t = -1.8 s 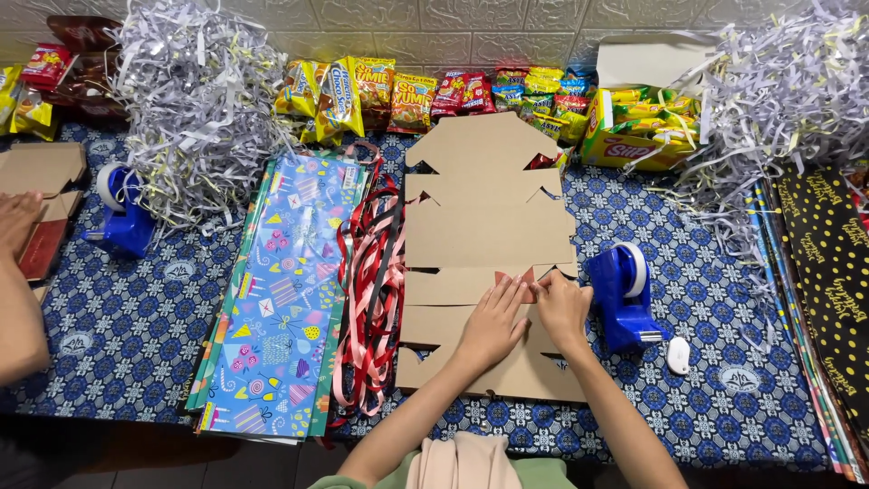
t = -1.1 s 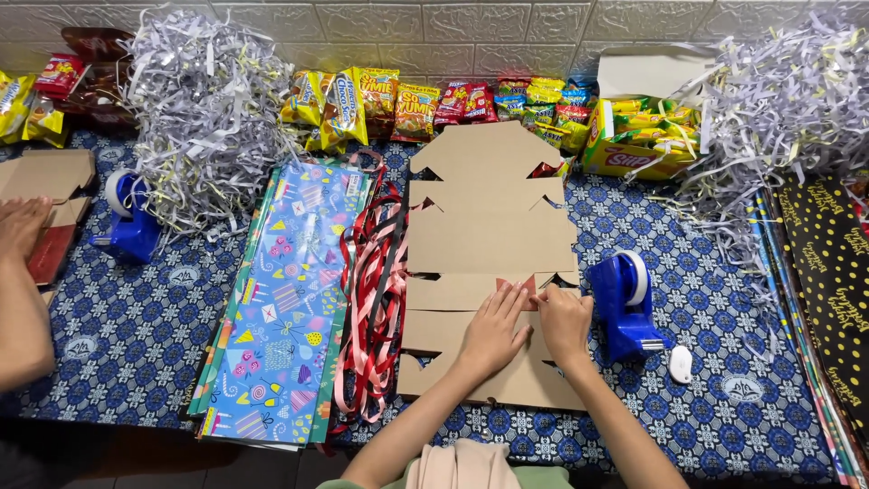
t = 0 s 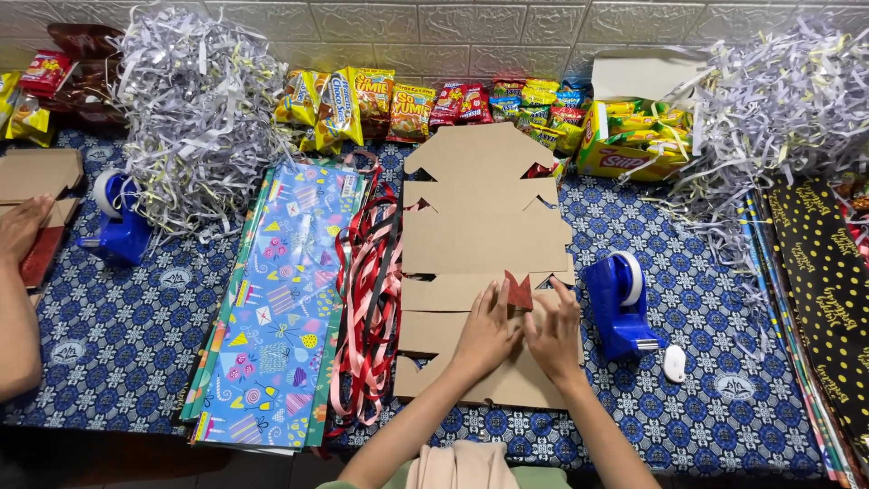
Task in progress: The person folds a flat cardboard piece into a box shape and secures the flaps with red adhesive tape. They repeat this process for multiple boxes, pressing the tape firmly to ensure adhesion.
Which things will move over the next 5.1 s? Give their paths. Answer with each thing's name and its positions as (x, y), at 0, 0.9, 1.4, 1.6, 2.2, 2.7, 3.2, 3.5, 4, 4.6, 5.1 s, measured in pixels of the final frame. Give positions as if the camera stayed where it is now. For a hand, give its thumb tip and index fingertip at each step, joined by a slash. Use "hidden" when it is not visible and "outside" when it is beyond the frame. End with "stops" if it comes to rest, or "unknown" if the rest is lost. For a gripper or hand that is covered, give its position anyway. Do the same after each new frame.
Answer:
left hand: (531, 334)/(509, 281) (527, 330)/(507, 280) (521, 327)/(519, 297) (500, 314)/(515, 299) (443, 312)/(426, 284) (435, 304)/(399, 282) (436, 304)/(399, 282) (435, 304)/(405, 274) (442, 304)/(413, 283) (444, 312)/(458, 298) (448, 315)/(460, 299)
right hand: (528, 311)/(534, 297) (534, 301)/(547, 270) (536, 305)/(522, 301) (526, 308)/(516, 292) (510, 315)/(506, 297) stops

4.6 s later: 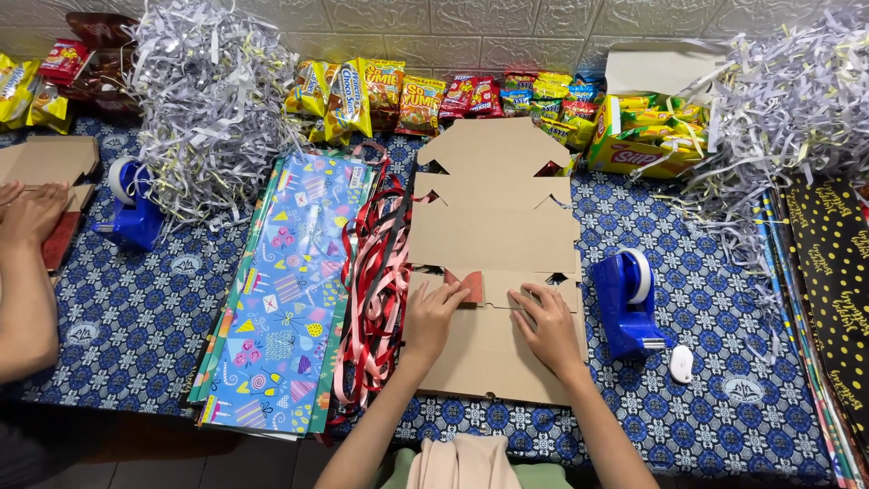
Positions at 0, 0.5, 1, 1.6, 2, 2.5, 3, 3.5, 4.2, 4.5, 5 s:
left hand: (450, 306)/(464, 292) (453, 309)/(466, 294) (463, 317)/(467, 296) (470, 322)/(468, 299) (470, 321)/(466, 300) (455, 313)/(447, 301) (454, 313)/(448, 302) (470, 326)/(449, 303) (464, 323)/(450, 305) (455, 328)/(451, 307) (454, 328)/(450, 309)
right hand: (515, 312)/(509, 293) (514, 312)/(509, 294) (513, 312)/(509, 293) (513, 311)/(509, 292) (525, 327)/(487, 286) (505, 326)/(469, 295) (489, 314)/(467, 299) (480, 307)/(460, 297) (466, 298)/(443, 284) (455, 292)/(442, 281) (451, 295)/(443, 281)

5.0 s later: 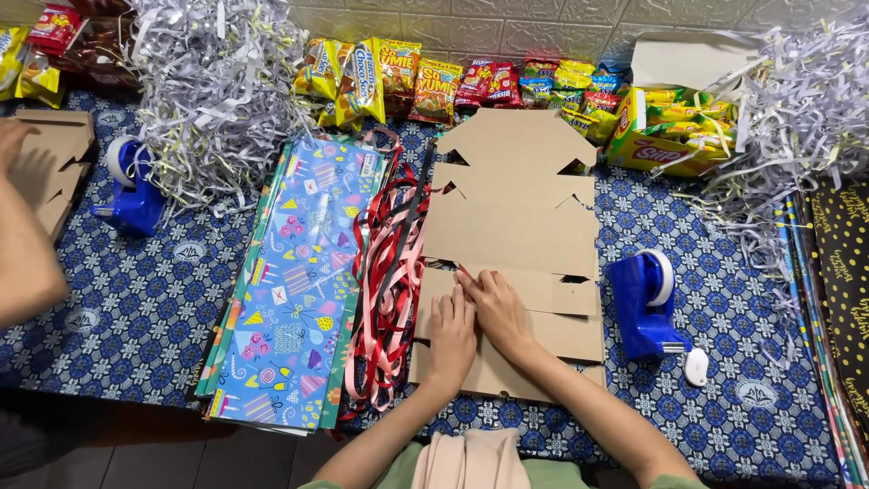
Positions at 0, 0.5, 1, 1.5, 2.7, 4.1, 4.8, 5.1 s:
left hand: (469, 327)/(466, 307) (470, 327)/(464, 309) (457, 289)/(457, 286) (471, 244)/(471, 231) stops
right hand: (468, 293)/(460, 278) (467, 286)/(460, 272) (475, 289)/(461, 271) (479, 288)/(462, 272) (473, 309)/(459, 290) (472, 297)/(462, 273) (480, 317)/(459, 302) (491, 307)/(508, 270)

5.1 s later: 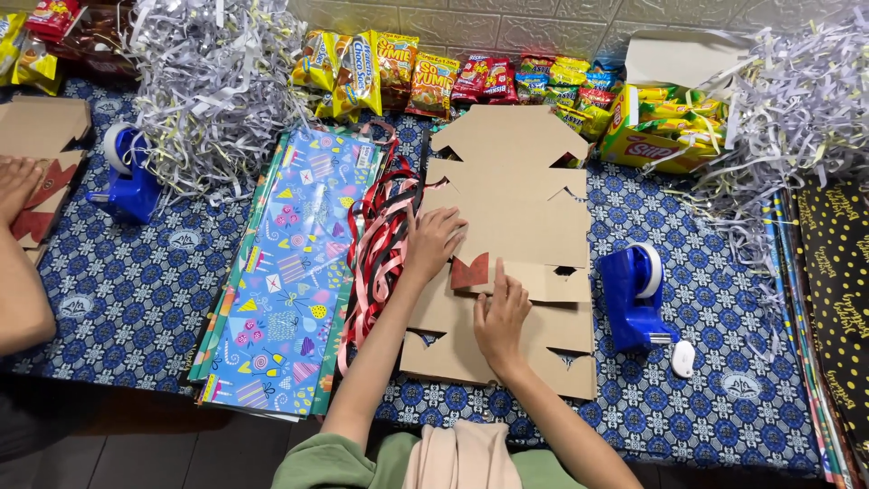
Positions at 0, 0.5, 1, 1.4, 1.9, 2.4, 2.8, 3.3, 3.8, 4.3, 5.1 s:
left hand: (465, 234)/(465, 224) (464, 236)/(464, 225) (491, 230)/(500, 210) (497, 242)/(495, 217) (508, 250)/(496, 219) (506, 250)/(496, 219) (505, 259)/(531, 249) (528, 275)/(546, 257) (526, 272)/(546, 246) (526, 269)/(539, 248) (523, 249)/(527, 220)
right hand: (482, 297)/(499, 261) (453, 303)/(472, 264) (454, 301)/(448, 295) (532, 265)/(540, 244) (573, 257)/(593, 240) (573, 254)/(592, 233) (572, 253)/(585, 229) (567, 246)/(583, 230) (573, 243)/(573, 231) (551, 241)/(556, 227) (535, 248)/(537, 236)

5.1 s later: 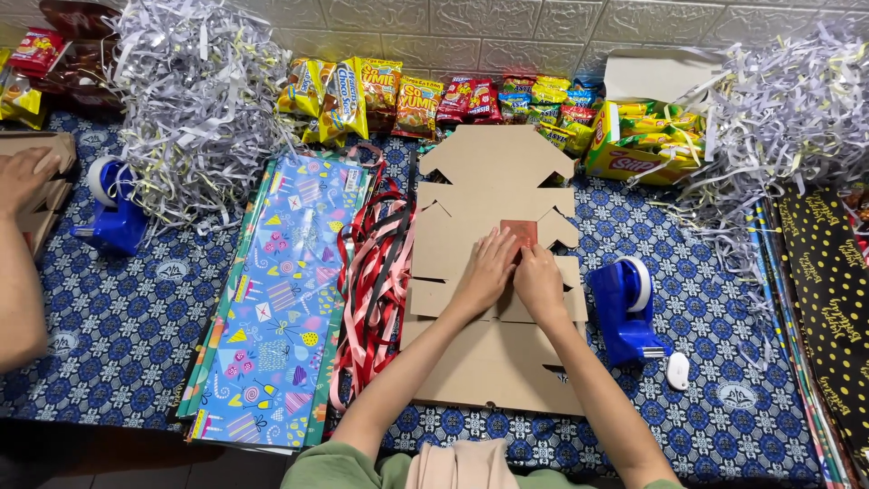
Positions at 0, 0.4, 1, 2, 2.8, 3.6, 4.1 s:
right hand: (524, 264)/(526, 252) (530, 238)/(538, 235) (533, 223)/(545, 229) (532, 242)/(543, 246) (532, 264)/(545, 264) (534, 285)/(547, 287) (534, 269)/(543, 271)

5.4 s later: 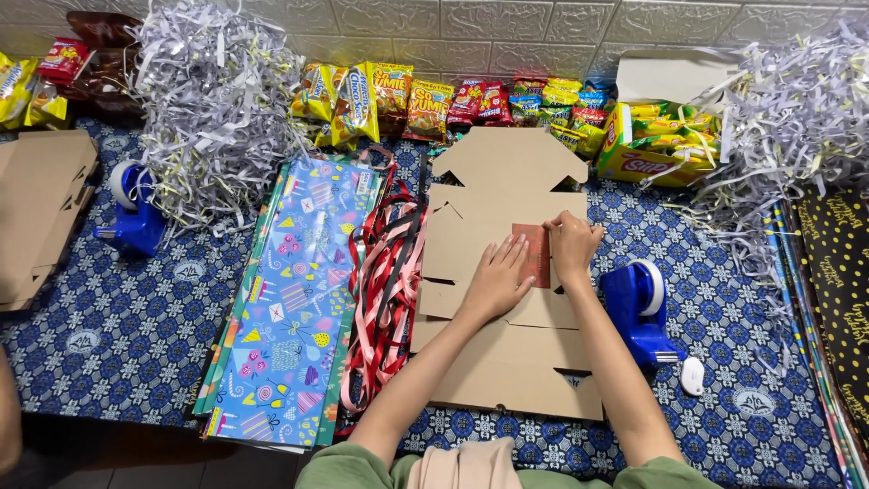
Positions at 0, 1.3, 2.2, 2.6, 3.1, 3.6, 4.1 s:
left hand: (533, 280)/(527, 245) (534, 280)/(527, 245) (535, 273)/(541, 254) (529, 278)/(535, 265) (462, 246)/(432, 223) (444, 238)/(433, 218) (455, 253)/(438, 223)
right hand: (544, 225)/(554, 227) (545, 286)/(557, 288) (563, 280)/(567, 269) (547, 287)/(531, 268) (535, 289)/(532, 267) (534, 288)/(531, 267) (522, 282)/(523, 266)

